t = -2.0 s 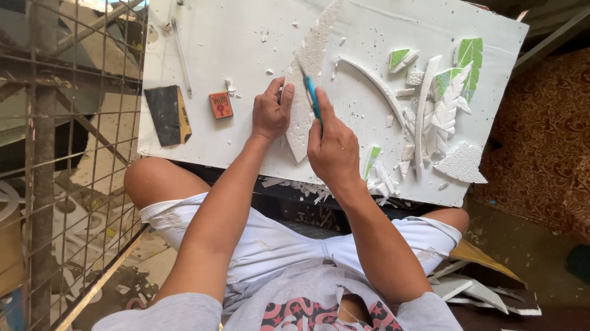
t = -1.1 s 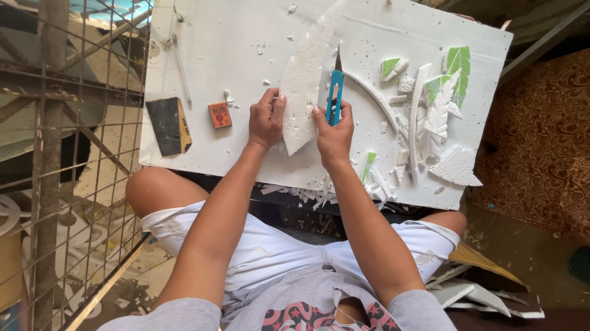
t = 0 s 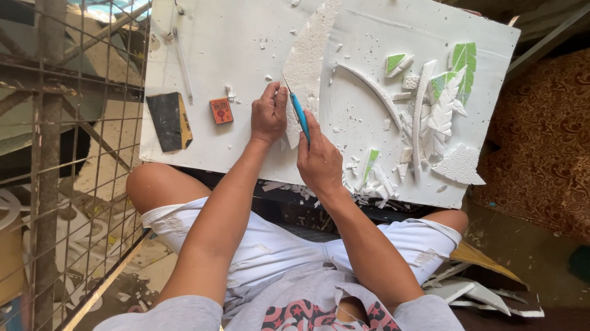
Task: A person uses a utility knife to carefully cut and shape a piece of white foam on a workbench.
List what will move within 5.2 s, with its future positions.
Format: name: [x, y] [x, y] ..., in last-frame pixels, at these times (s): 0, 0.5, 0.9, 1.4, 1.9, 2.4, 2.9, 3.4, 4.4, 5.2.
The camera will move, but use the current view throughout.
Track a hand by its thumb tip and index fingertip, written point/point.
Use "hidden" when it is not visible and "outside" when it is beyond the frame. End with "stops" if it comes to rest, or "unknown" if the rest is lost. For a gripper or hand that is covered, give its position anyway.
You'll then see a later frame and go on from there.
blue utility knife: [298, 109] [299, 108] [299, 106] [297, 98] [295, 93] [304, 99] [302, 102] [300, 99] [302, 104] [331, 91]
right hand: [304, 134]/[304, 112] [306, 134]/[306, 107] [305, 132]/[305, 106] [306, 134]/[299, 104] [306, 128]/[297, 97] [313, 130]/[308, 96] [310, 131]/[304, 99] [309, 126]/[302, 95] [314, 138]/[305, 106] [324, 113]/[327, 110]

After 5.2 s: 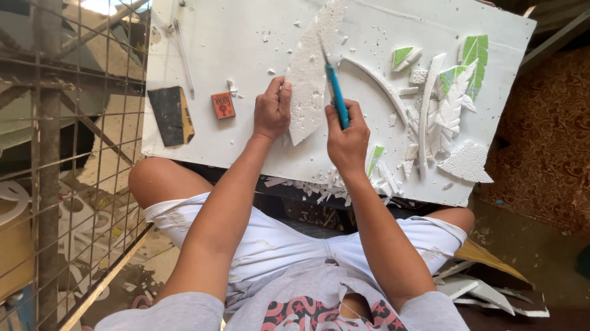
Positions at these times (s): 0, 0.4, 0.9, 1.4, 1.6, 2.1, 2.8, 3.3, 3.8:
blue utility knife: [335, 85] [348, 83] [350, 73] [312, 117] [304, 116] [303, 112] [300, 105] [304, 106] [305, 107]
large leaf-shaped white foam piece: [308, 70] [309, 64] [311, 49] [310, 54] [310, 54] [310, 56] stops
right hand: [327, 107]/[330, 105] [318, 104]/[331, 103] [338, 93]/[336, 97] [317, 139]/[317, 116] [312, 137]/[310, 113] [313, 135]/[311, 111] [313, 132]/[310, 105] stops

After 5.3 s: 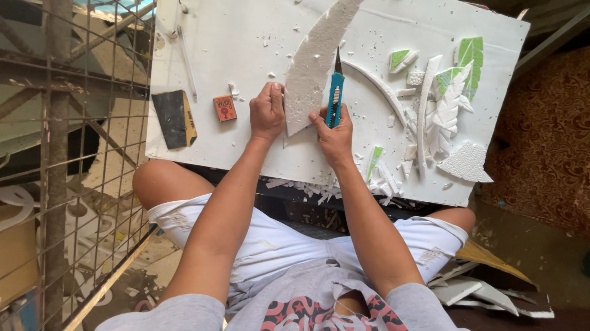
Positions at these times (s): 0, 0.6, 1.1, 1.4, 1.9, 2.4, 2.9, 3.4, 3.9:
blue utility knife: [336, 92] [335, 90] [333, 93] [330, 92] [332, 93] [340, 93] [353, 80] [322, 48] [313, 46]
large leaf-shaped white foam piece: [311, 66] [305, 66] [299, 66] [292, 67] [295, 65] [297, 68] [297, 74] [297, 67] [294, 69]
left hand: [273, 85]/[284, 95] [275, 70]/[270, 65] [274, 36]/[261, 29] [235, 17]/[254, 21] [279, 72]/[281, 76] [280, 76]/[284, 83] stops
right hand: [311, 113]/[323, 111] [309, 115]/[321, 111] [310, 122]/[322, 115] [310, 122]/[322, 114] [308, 119]/[319, 111] [318, 121]/[331, 111] [350, 102]/[343, 102] [323, 73]/[323, 70] [315, 70]/[313, 67]

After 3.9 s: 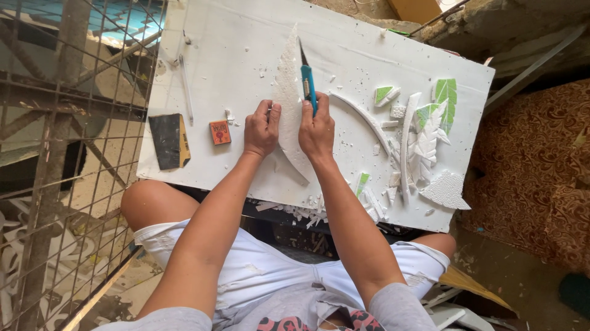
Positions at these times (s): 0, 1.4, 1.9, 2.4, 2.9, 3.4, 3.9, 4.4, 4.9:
blue utility knife: [308, 82] [296, 77] [297, 77] [298, 73] [312, 78] [329, 67] [287, 77] [286, 75] [283, 74]
large leaf-shaped white foam piece: [289, 100] [285, 93] [285, 95] [285, 95] [290, 104] [287, 104] [276, 81] [273, 79] [269, 85]
left hand: [276, 104]/[277, 111] [278, 106]/[279, 108] [278, 106]/[279, 107] [280, 108]/[277, 103] [283, 107]/[271, 87] [278, 116]/[277, 94] [277, 114]/[278, 95] [277, 115]/[279, 95] [274, 112]/[277, 103]
right hand: [309, 103]/[307, 100] [291, 100]/[301, 78] [293, 99]/[302, 77] [297, 92]/[306, 72] [311, 96]/[315, 78] [327, 82]/[330, 70] [288, 105]/[294, 74] [287, 103]/[293, 73] [280, 100]/[291, 72]

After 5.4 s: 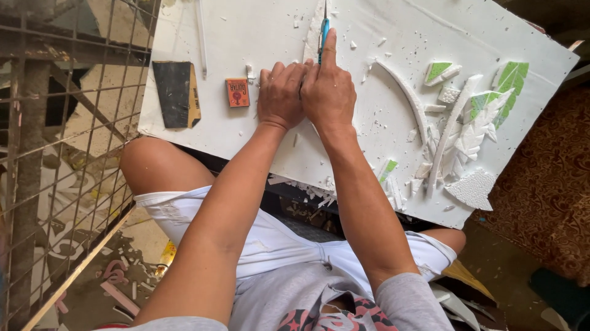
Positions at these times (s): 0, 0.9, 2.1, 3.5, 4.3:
blue utility knife: [324, 34] [322, 48] [322, 70] [322, 99] [326, 114]
right hand: [313, 64]/[334, 31] [315, 78]/[333, 45] [320, 104]/[331, 67] [322, 131]/[330, 96] [328, 147]/[332, 112]

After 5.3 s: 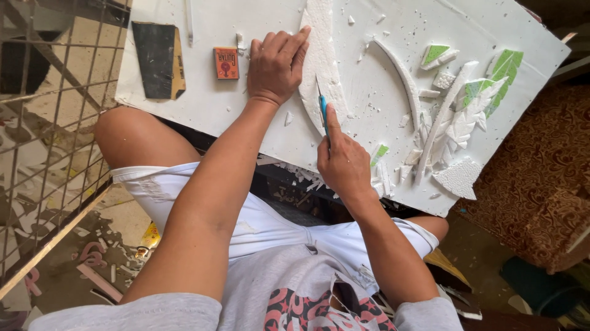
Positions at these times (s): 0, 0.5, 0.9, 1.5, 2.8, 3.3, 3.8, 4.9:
blue utility knife: [323, 108] [326, 102] [330, 114] [340, 134] [334, 16] outside outside [320, 41]
left hand: [305, 44]/[309, 30] [305, 44]/[312, 26] [306, 43]/[312, 26] [307, 43]/[312, 26] [306, 45]/[304, 46] [303, 43]/[305, 44] [299, 44]/[299, 49] [305, 43]/[302, 45]
right hand: [325, 141]/[330, 104] [329, 136]/[333, 97] [335, 146]/[338, 111] [347, 165]/[345, 131] [329, 44]/[345, 7] [328, 21]/outside [323, 24]/outside [319, 76]/[327, 34]

